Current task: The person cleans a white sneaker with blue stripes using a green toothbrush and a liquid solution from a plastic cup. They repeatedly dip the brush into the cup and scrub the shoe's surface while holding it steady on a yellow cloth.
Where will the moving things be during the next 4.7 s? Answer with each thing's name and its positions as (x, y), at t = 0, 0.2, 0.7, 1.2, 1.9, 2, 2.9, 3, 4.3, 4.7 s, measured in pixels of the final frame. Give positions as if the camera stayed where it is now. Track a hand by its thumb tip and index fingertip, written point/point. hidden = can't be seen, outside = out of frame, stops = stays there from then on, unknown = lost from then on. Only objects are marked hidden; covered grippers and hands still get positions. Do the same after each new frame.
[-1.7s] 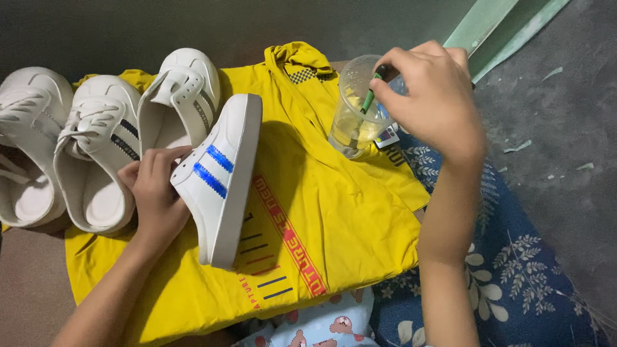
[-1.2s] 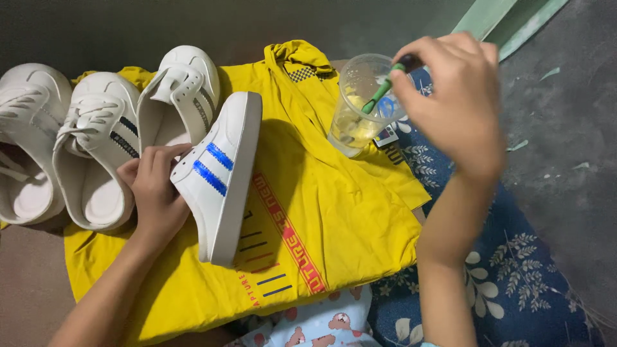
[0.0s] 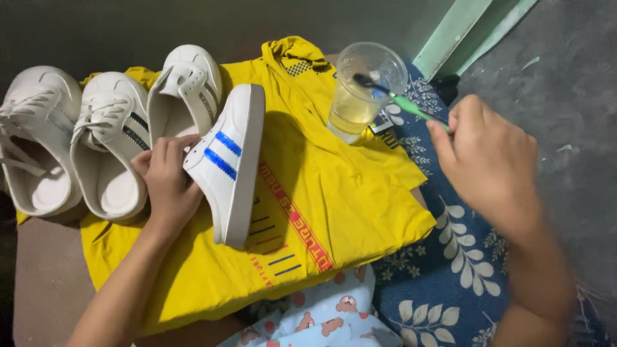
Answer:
green and black toothbrush: (409, 106) (419, 109) (414, 109) (410, 107) (412, 113) (427, 106) (310, 162) (311, 169) (300, 199) (304, 166)
white sneaker with blue stripes: (228, 164) (228, 163) (231, 165) (232, 165) (234, 165) (234, 165) (239, 166) stops
right hand: (439, 122)/(461, 124) (443, 132)/(456, 113) (441, 127)/(435, 105) (433, 130)/(427, 108) (432, 136)/(430, 114) (444, 128)/(445, 103) (326, 168)/(330, 162) (327, 174)/(330, 167) (318, 203)/(315, 188) (313, 179)/(322, 172)

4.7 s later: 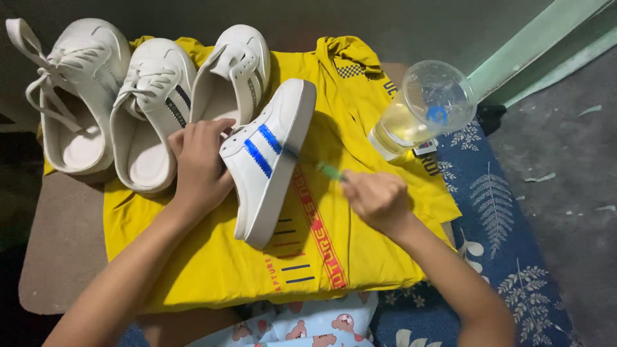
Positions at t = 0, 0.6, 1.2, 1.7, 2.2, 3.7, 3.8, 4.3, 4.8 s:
green and black toothbrush: (333, 173) (319, 191) (330, 179) (317, 196) (336, 170) (326, 198) (337, 177) (329, 199) (332, 160)
right hand: (340, 188)/(349, 182) (335, 199)/(339, 190) (343, 190)/(352, 186) (336, 203)/(337, 192) (346, 179)/(351, 171) (340, 204)/(343, 193) (350, 186)/(357, 179) (347, 207)/(347, 194) (355, 180)/(359, 163)

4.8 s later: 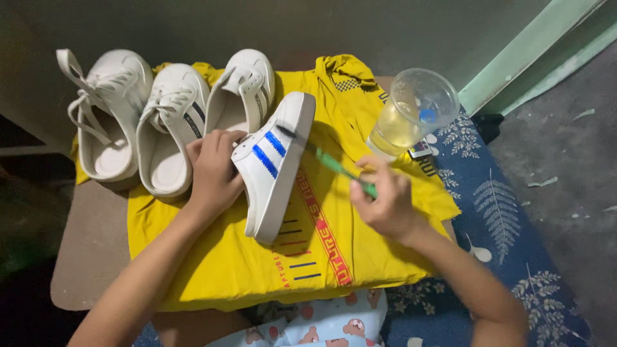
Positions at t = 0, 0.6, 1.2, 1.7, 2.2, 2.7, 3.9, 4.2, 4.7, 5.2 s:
green and black toothbrush: (333, 164) (508, 33) (519, 92) (476, 79) (427, 106) (415, 115) (410, 114) (435, 106) (446, 139) (450, 162)
right hand: (355, 181)/(358, 165) (527, 71)/(539, 5) (572, 58)/(561, 58) (491, 46)/(498, 47) (432, 86)/(454, 103) (421, 95)/(436, 93) (417, 91)/(431, 93) (453, 96)/(463, 89) (496, 173)/(500, 160) (466, 196)/(472, 175)

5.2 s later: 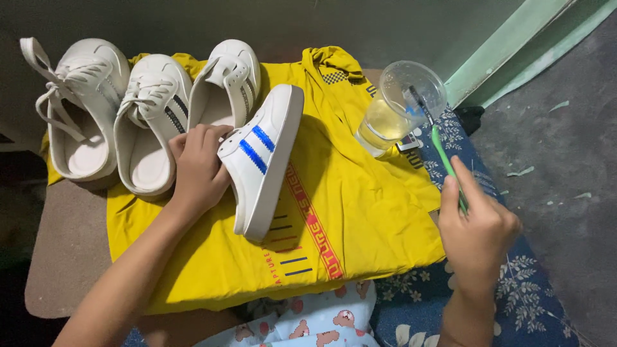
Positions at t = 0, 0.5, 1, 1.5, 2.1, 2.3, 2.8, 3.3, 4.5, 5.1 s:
green and black toothbrush: (441, 149) (438, 151) (454, 147) (447, 144) (442, 151) (437, 155) (460, 151) (388, 238) (367, 246) (360, 229)
left hand: (232, 152)/(230, 129) (233, 155)/(230, 128) (234, 154)/(231, 129) (236, 154)/(232, 130) (240, 155)/(235, 131) (242, 154)/(235, 130) (244, 152)/(236, 130) (246, 151)/(239, 130) stops
right hand: (457, 182)/(462, 161) (454, 181)/(458, 161) (466, 175)/(470, 155) (467, 173)/(468, 154) (455, 179)/(458, 157) (450, 184)/(453, 163) (464, 181)/(472, 163) (398, 262)/(401, 246) (381, 268)/(381, 253) (376, 254)/(376, 239)

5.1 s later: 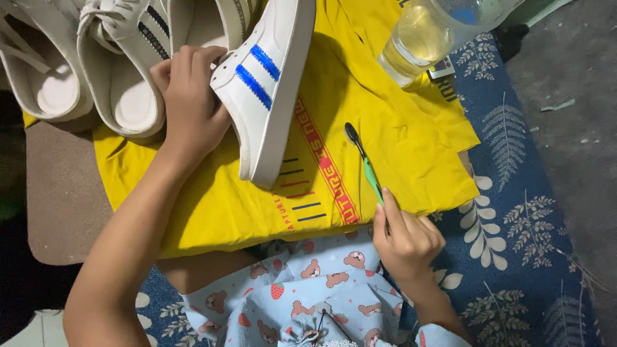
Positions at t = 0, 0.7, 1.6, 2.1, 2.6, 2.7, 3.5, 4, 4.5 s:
green and black toothbrush: (372, 177) (376, 213) outside (600, 7) (460, 5) outside (431, 14) (423, 21) (424, 27)
white sneaker with blue stripes: (265, 86) (264, 85) (252, 86) stops
left hand: (237, 84)/(224, 49) (239, 82)/(224, 50) (216, 79)/(209, 48) (216, 83)/(210, 41) stops
right hand: (388, 205)/(390, 189) (397, 229)/(393, 212) outside outside outside outside outside outside outside

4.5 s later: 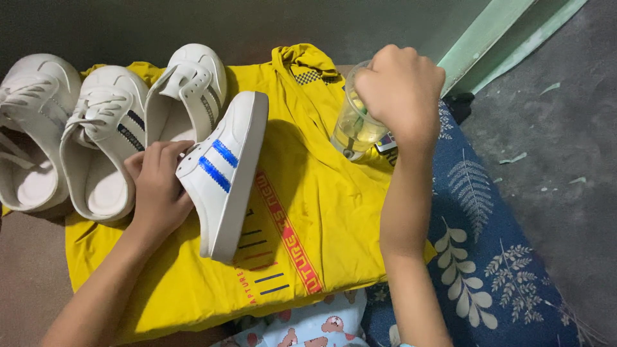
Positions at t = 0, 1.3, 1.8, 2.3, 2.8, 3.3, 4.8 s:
green and black toothbrush: (360, 120) (420, 132) (425, 132) (433, 138) (441, 129) (304, 179) (309, 182)
white sneaker with blue stripes: (226, 174) (236, 184) (236, 184) (236, 184) (239, 176) (233, 177) (238, 183)
left hand: (202, 173)/(191, 143) outside outside (214, 261)/(252, 214) (212, 182)/(211, 141) (217, 158)/(210, 139) (224, 158)/(211, 149)
right hand: (370, 77)/(374, 93) (445, 160)/(445, 152) (451, 155)/(450, 133) (456, 168)/(452, 139) (457, 163)/(460, 136) (322, 193)/(322, 183) (334, 189)/(324, 175)

